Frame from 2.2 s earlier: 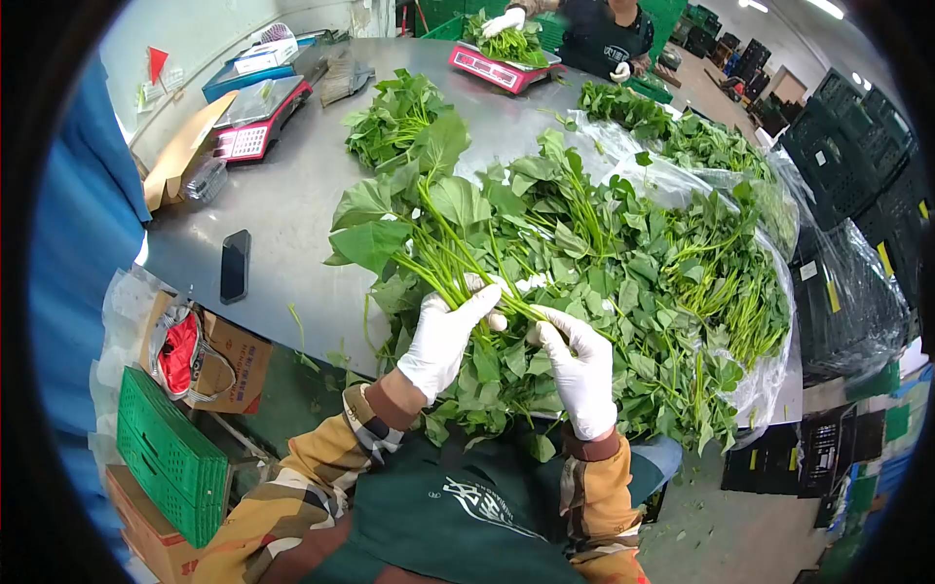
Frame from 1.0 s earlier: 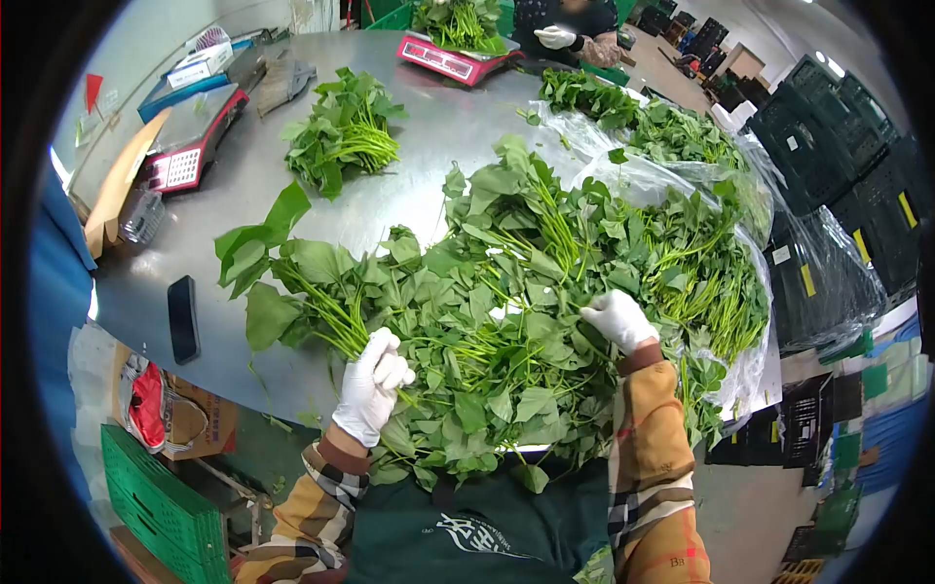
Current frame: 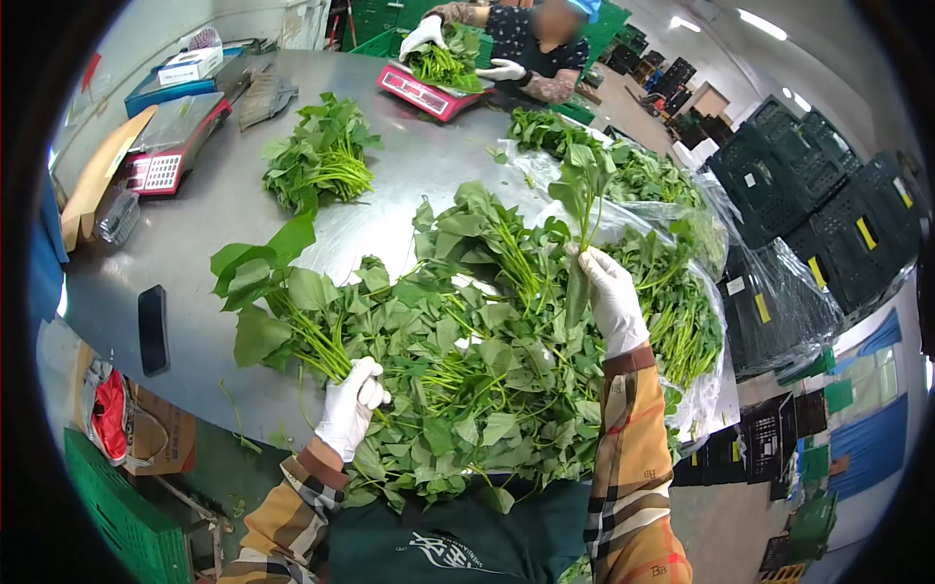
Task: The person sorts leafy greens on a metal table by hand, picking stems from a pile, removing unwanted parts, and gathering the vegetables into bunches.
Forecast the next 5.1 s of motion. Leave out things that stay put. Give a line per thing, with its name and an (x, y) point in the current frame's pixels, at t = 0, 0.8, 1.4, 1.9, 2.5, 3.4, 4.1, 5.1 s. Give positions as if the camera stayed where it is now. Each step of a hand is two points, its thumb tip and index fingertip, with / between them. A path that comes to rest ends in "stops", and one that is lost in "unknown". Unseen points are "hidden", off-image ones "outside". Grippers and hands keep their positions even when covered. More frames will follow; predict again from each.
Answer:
bunch of sorted leafy greens: (295, 314) (242, 313) (278, 310) (273, 330) (364, 342) (307, 321) (248, 325) (255, 335)
left hand: (369, 363)/(373, 372) (327, 330)/(350, 319) (358, 341)/(369, 335) (336, 347)/(343, 334) (420, 384)/(430, 362) (362, 361)/(372, 351) (320, 331)/(341, 315) (336, 350)/(353, 350)
right hand: (584, 255)/(571, 248) (504, 425)/(505, 404) (495, 304)/(492, 305) (549, 294)/(542, 297) (448, 419)/(442, 404) (558, 270)/(545, 268) (516, 296)/(518, 292) (479, 310)/(481, 315)

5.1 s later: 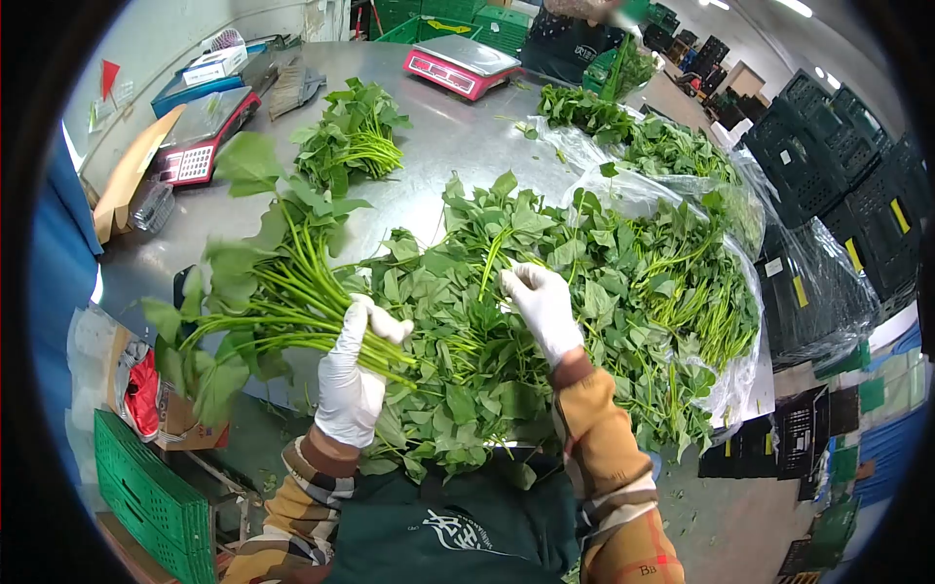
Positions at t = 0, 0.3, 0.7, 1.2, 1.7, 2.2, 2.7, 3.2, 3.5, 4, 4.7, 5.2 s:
bunch of sorted leafy greens: (275, 292) (279, 281) (331, 292) (292, 283) (290, 293) (427, 304) (303, 253) (468, 252) (402, 281) (336, 263) (321, 296) (431, 333)
left hand: (352, 306)/(369, 307) (361, 318)/(372, 306) (406, 320)/(418, 313) (368, 313)/(371, 315) (366, 321)/(369, 323) (467, 337)/(477, 322) (359, 268)/(381, 264) (469, 281)/(494, 273) (465, 296)/(472, 305) (400, 300)/(405, 314) (395, 322)/(401, 340) (488, 365)/(498, 342)
right hand: (503, 276)/(506, 282) (507, 261)/(508, 263) (468, 318)/(467, 321) (540, 259)/(541, 262) (532, 272)/(539, 270) (560, 338)/(559, 316) (568, 352)/(575, 329) (571, 330)/(540, 255) (535, 294)/(469, 262) (550, 265)/(550, 264) (599, 285)/(589, 289) (519, 395)/(517, 377)

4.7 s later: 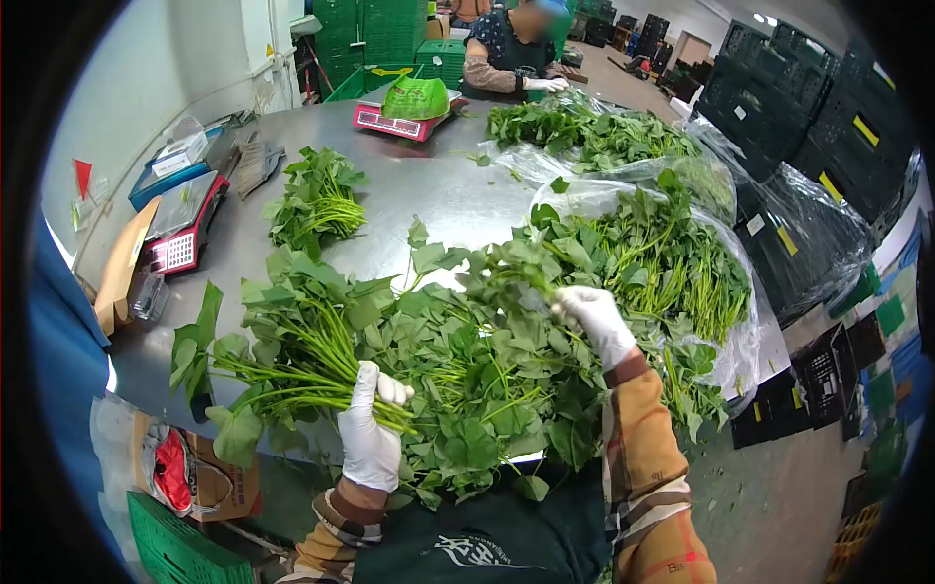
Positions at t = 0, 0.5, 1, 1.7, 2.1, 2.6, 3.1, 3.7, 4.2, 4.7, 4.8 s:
bunch of sorted leafy greens: (292, 353) (379, 370) (262, 331) (269, 296) (196, 279) (298, 197) (327, 177) (336, 176) stops
left hand: (366, 365)/(374, 381) (450, 389)/(459, 367) (326, 345)/(338, 349) (257, 322)/(252, 303) (263, 248)/(269, 252) (342, 214)/(343, 216) (349, 195)/(346, 203) (411, 194)/(384, 214) (623, 241)/(612, 231) (681, 271)/(659, 262) (689, 262)/(670, 258)
right hand: (560, 292)/(553, 298) (487, 411)/(483, 395) (489, 405)/(487, 398) (502, 395)/(499, 389) (507, 378)/(504, 368) (510, 374)/(503, 362) (514, 373)/(513, 364) (520, 378)/(521, 372) stops

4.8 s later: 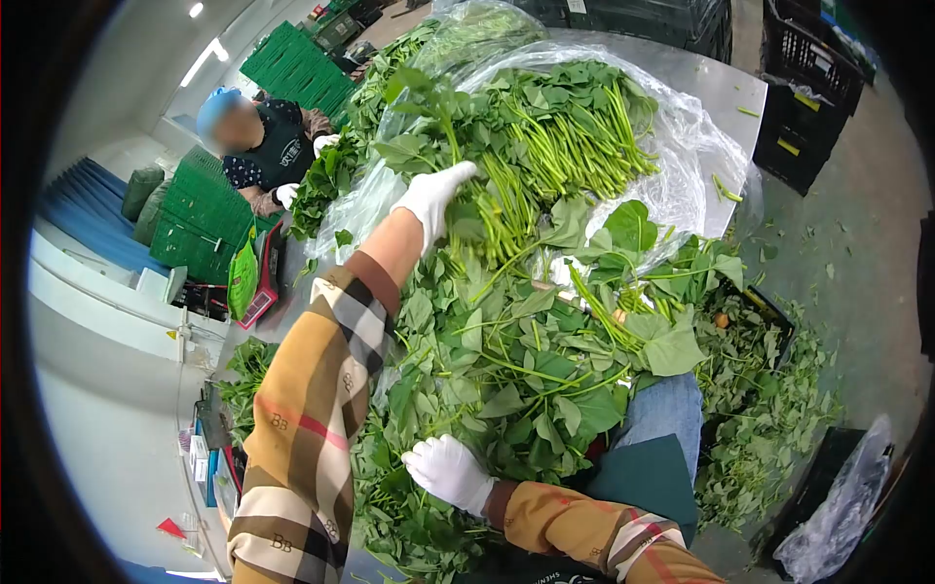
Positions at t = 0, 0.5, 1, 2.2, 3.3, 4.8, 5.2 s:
large bundle of long-stemmed greens: (460, 175) (460, 173) (470, 146) (429, 152) (295, 339) (380, 351) (407, 380)
left hand: (472, 167)/(464, 179) (480, 166)/(484, 176) (525, 172)/(518, 177) (420, 156)/(422, 152) (351, 475)/(352, 454) outside/(376, 511) outside/(341, 543)
right hand: (411, 467)/(414, 464) (412, 467)/(416, 461) (413, 465)/(417, 461) (481, 163)/(487, 176) (360, 468)/(364, 446) (359, 554)/(349, 516) (379, 541)/(369, 515)

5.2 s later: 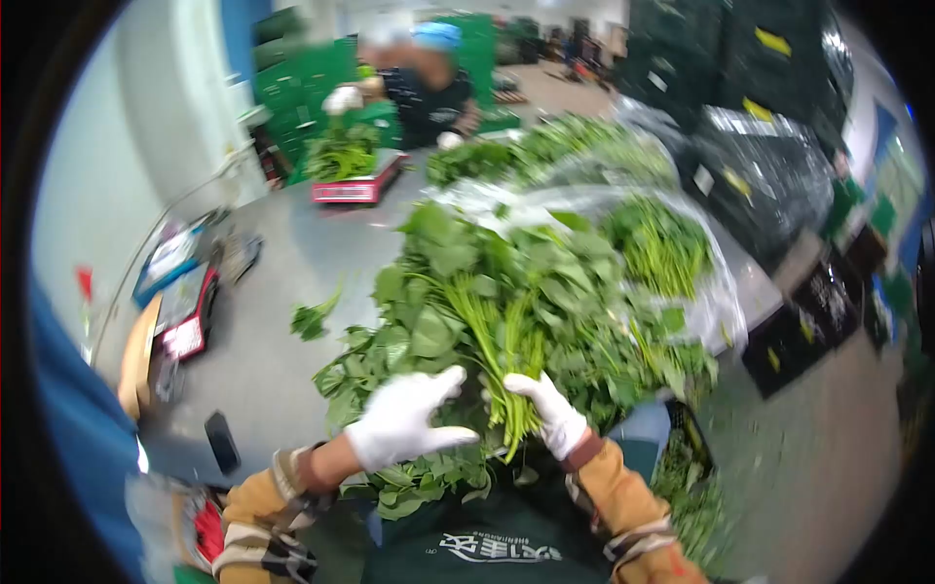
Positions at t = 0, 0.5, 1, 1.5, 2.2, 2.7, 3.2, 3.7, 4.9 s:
large bundle of long-stemmed greens: (489, 321) (406, 424) (425, 484) (419, 454) (609, 429) (626, 466) (670, 461) (665, 468) (403, 254)
knife with wooden handle: hidden hidden hidden (635, 335) (720, 429) (702, 440) (685, 505) (721, 443) (702, 424)
left hand: (471, 443)/(453, 375) (463, 472)/(508, 431) (463, 510)/(487, 453) (449, 443)/(453, 404) (645, 407)/(648, 389) (672, 452)/(659, 430) (702, 452)/(714, 427) (701, 465)/(701, 456) (439, 231)/(426, 175)
right hand: (503, 381)/(491, 365) (468, 511)/(448, 486) (508, 446)/(506, 479) (638, 348)/(648, 344) (703, 420)/(716, 408) (694, 450)/(712, 443) (676, 507)/(688, 500) (716, 467)/(731, 439) (694, 449)/(703, 430)

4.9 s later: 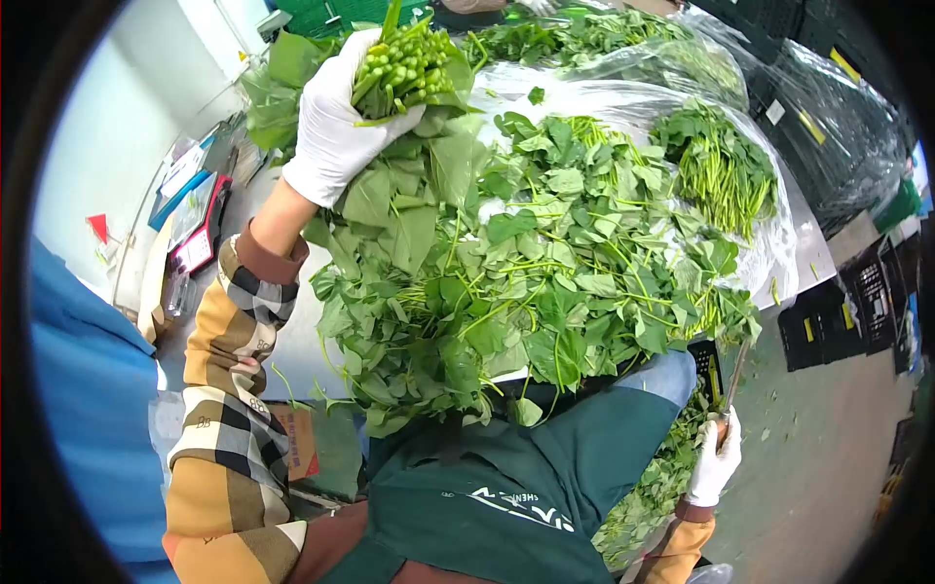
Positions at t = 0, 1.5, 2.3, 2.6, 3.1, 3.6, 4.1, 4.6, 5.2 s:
large bundle of long-stemmed greens: (387, 139) (452, 170) (472, 183) stops
knife with wooden handle: (729, 401) (655, 291) (653, 298) stops
small bunch of leafy stems: hidden hidden hidden hidden (510, 158) (308, 329) (325, 291) (310, 298) (345, 275)
left hand: (416, 107)/(393, 35) (506, 264)/(524, 196) (397, 288)/(391, 235) (392, 314)/(383, 286) (467, 353)/(476, 338) (329, 274)/(352, 251) (397, 299)/(428, 291) (372, 313)/(400, 303) (417, 297)/(432, 289)
right hand: (712, 428)/(728, 408) (634, 326)/(650, 302) (542, 263)/(544, 251) (534, 250)/(540, 243) (543, 243)/(541, 241) (536, 277)/(538, 269) (542, 243)/(531, 245) (562, 228)/(568, 222) (466, 336)/(466, 319)

